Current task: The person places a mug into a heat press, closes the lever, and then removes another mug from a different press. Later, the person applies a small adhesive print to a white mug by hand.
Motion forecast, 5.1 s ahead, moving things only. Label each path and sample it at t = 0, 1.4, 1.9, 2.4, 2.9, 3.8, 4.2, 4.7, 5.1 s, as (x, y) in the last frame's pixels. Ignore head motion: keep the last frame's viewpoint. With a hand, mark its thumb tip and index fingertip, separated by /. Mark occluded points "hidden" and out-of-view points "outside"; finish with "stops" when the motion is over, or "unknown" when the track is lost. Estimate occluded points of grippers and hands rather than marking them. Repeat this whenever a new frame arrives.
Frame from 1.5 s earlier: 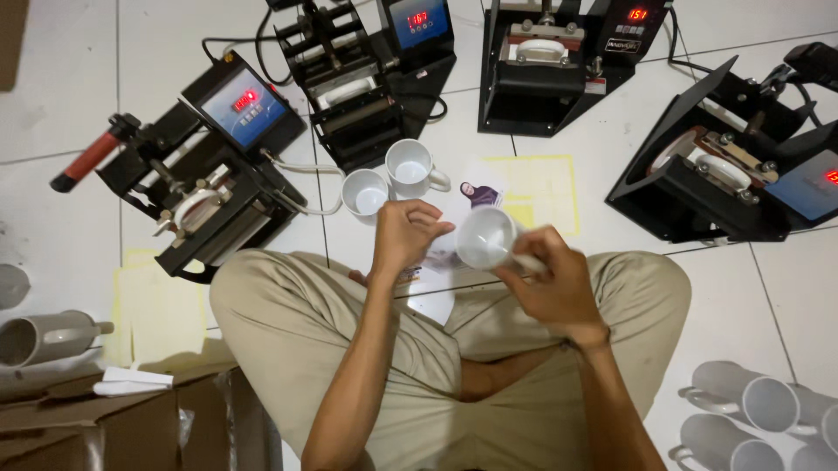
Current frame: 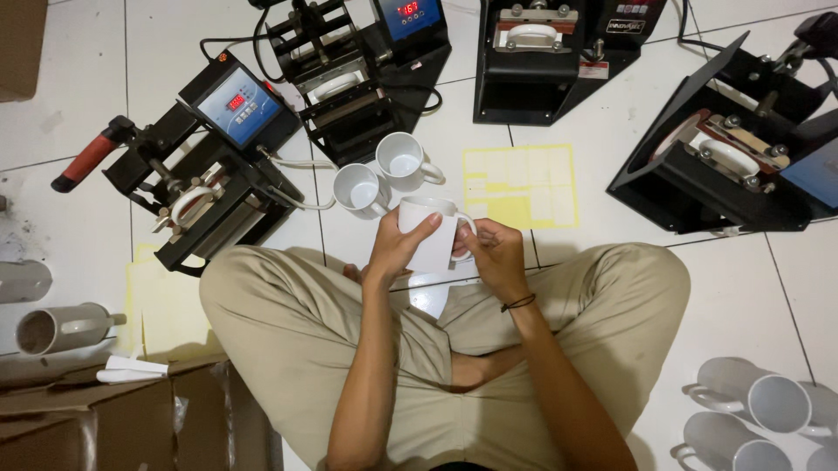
white ceramic mug: (429, 232) (434, 231) (419, 241) (421, 247) (420, 244) (420, 242) (425, 243) stops
white printed transfer paper: (427, 241) (432, 240) (412, 245) (413, 252) (413, 250) (411, 249) (416, 249) stops
left hand: (448, 220)/(435, 222) (457, 238)/(443, 229) (439, 245)/(417, 226) (429, 259)/(421, 228) (430, 263)/(423, 232) (438, 263)/(427, 224) (439, 261)/(437, 226) (437, 265)/(439, 234) (440, 258)/(435, 225)
right hand: (461, 237)/(456, 239) (471, 237)/(468, 237) (439, 267)/(460, 228) (433, 278)/(451, 237) stops

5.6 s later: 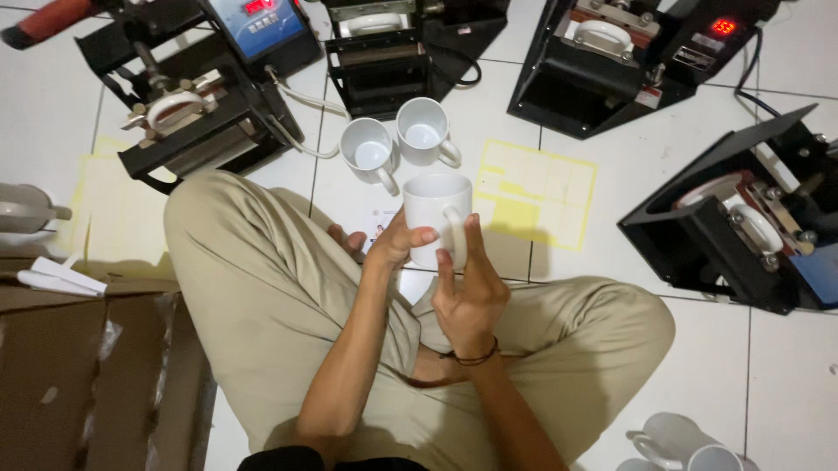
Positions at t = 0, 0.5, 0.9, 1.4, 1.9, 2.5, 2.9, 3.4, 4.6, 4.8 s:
white ceramic mug: (437, 217) (445, 213) (435, 212) (431, 222) (433, 226) (431, 224) (432, 219) (434, 211) (428, 198) (416, 189)
white printed transfer paper: (424, 221) (437, 217) (430, 219) (419, 225) (421, 228) (420, 226) (421, 222) (423, 216) (426, 206) (415, 198)
left hand: (445, 243)/(443, 195) (466, 228)/(457, 207) (450, 215)/(435, 204) (429, 245)/(434, 210) (428, 250)/(435, 216) (431, 254)/(438, 214) (434, 255)/(439, 207) (434, 254)/(436, 209) (451, 230)/(433, 206) (443, 218)/(420, 200)
right hand: (446, 259)/(471, 228) (435, 254)/(473, 230) (448, 244)/(472, 216) (437, 262)/(466, 233) (440, 265)/(471, 234) (443, 262)/(471, 229) (448, 260)/(475, 226) (448, 258)/(474, 225) (441, 242)/(459, 214) (503, 213)/(514, 209)

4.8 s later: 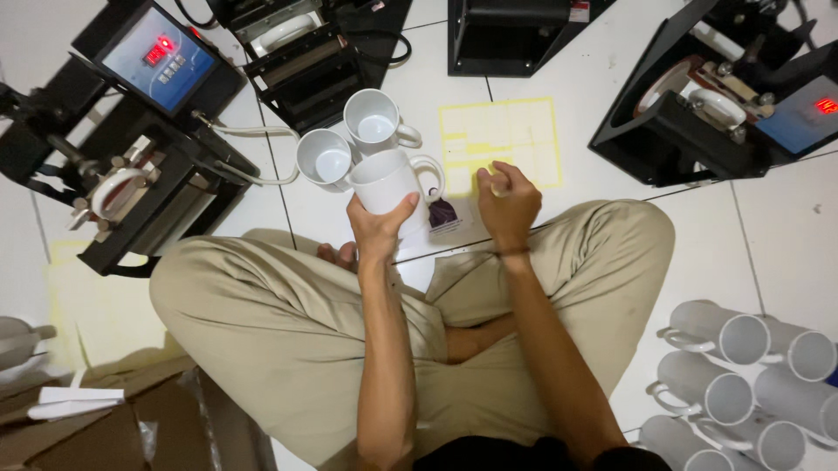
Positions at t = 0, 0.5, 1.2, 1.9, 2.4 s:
yellow sticker sheet: (499, 145) (504, 126) (498, 129) stops
small adhesive strip: hidden hidden (479, 168) (467, 195) (426, 194)
right hand: (476, 176)/(485, 169) (465, 172)/(492, 159) (479, 171)/(482, 169) (477, 201)/(484, 192) (424, 204)/(446, 171)

